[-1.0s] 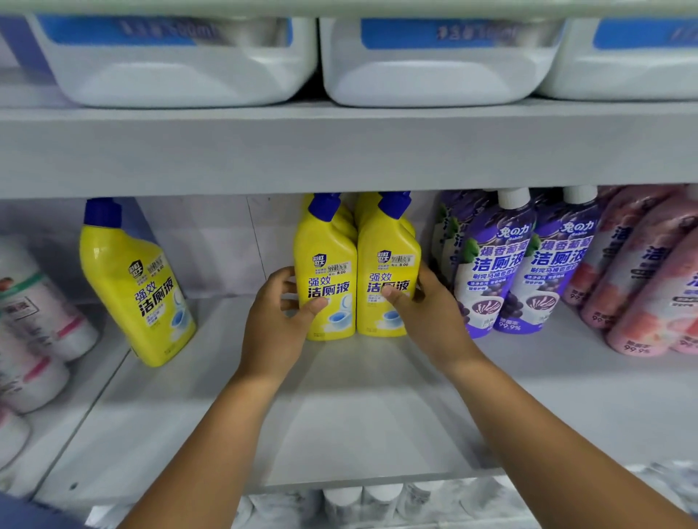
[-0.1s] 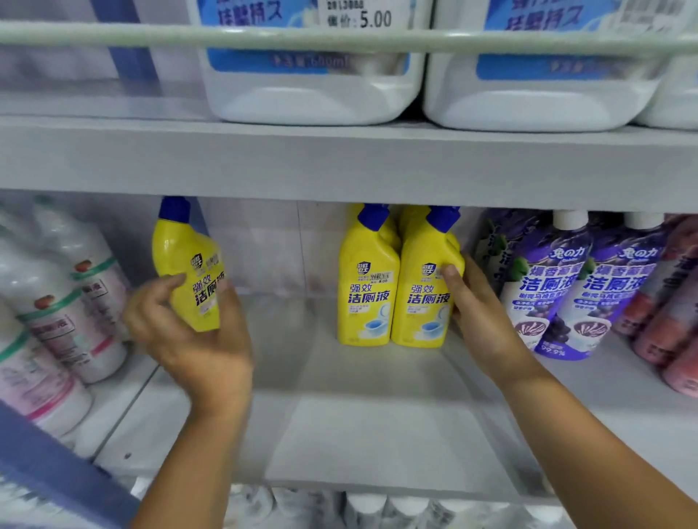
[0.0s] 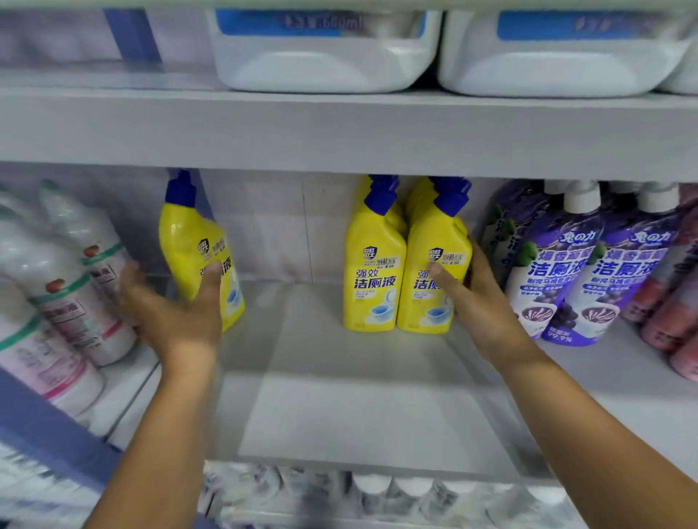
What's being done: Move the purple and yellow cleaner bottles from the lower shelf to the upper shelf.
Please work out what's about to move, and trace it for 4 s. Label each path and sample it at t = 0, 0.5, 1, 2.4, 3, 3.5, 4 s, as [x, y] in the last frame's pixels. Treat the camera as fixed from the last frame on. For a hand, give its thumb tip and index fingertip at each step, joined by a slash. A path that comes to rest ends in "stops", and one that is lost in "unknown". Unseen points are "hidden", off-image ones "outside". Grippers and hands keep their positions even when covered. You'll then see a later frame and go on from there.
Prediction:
yellow cleaner bottle with blue cap: [201, 262] [364, 300] [380, 286] stops
left hand: [212, 267]/[153, 271] [369, 329]/[355, 304] [380, 311]/[360, 274] [370, 295]/[346, 273] [528, 294]/[519, 277] [551, 249]/[498, 234] [559, 300]/[516, 281]
right hand: [432, 266]/[447, 235] [429, 276]/[450, 239] [447, 264]/[448, 245] [445, 266]/[445, 257] [618, 301]/[602, 303] [595, 274]/[609, 238] [588, 307]/[604, 277]

